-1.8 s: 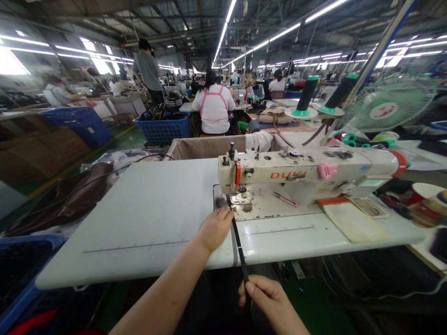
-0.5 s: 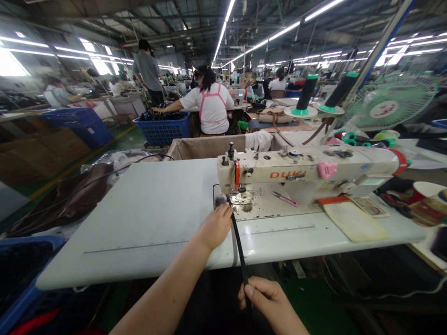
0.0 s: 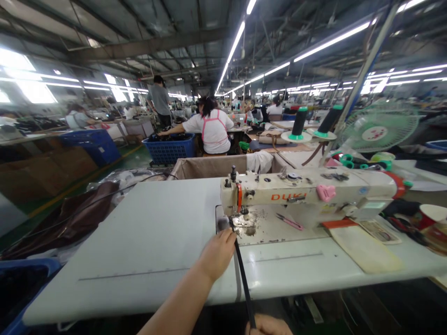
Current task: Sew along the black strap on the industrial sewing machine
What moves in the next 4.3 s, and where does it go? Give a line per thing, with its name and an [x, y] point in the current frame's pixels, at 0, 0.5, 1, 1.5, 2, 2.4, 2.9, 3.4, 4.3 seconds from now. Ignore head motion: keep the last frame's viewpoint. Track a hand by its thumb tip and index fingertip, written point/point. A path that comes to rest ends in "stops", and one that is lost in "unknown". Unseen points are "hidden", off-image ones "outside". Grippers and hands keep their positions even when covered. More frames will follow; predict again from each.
long black strap: [242, 269] [240, 262] [240, 263] [240, 265] [241, 269] [242, 271] [240, 269] [240, 266] [240, 259]

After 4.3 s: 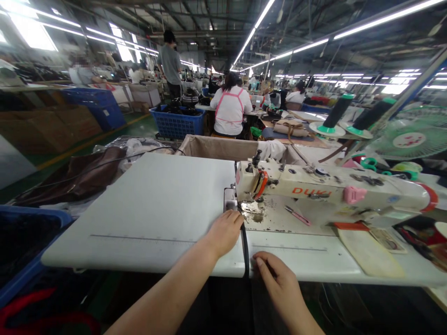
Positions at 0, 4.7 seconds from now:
long black strap: [244, 242] [242, 220]
left hand: [237, 225]/[243, 222] [192, 178]/[194, 172]

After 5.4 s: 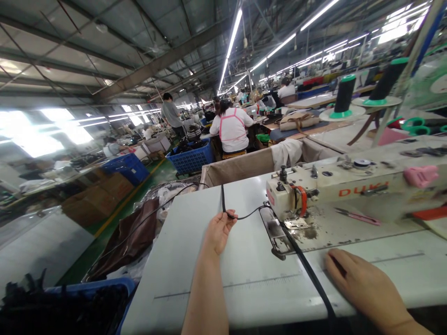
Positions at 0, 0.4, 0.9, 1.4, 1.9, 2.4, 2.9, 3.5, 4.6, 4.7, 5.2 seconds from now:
long black strap: [292, 241] [292, 242] [292, 241] [290, 239] [298, 253] [298, 253] [298, 253] [298, 253] [302, 258] stops
left hand: [227, 211]/[231, 215] [243, 227]/[244, 237] [244, 226]/[243, 224] [239, 219]/[238, 222] [232, 216]/[230, 218] [228, 218]/[229, 214] [272, 239]/[273, 230] [278, 233]/[278, 224] [280, 233]/[283, 222] stops
right hand: [331, 256]/[330, 259] [330, 255]/[330, 259] [330, 255]/[330, 259] [329, 255]/[329, 259] [330, 256]/[330, 262] [330, 255]/[332, 264] [327, 257]/[329, 265] [330, 259]/[328, 263] [311, 230]/[292, 223] [312, 230]/[293, 222] [322, 245]/[304, 237]

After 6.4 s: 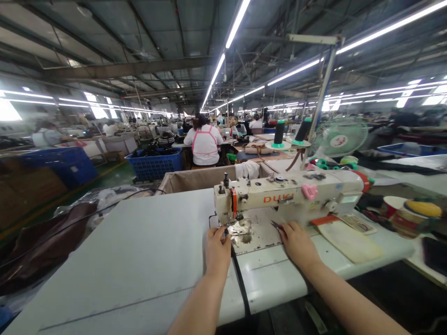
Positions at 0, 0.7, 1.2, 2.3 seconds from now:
left hand: [226, 234]/[227, 227] [226, 227]/[227, 230] [224, 227]/[227, 232] [160, 283]/[159, 260]
right hand: [281, 227]/[281, 228] [281, 228]/[281, 232] [282, 230]/[281, 233] [295, 240]/[290, 229]

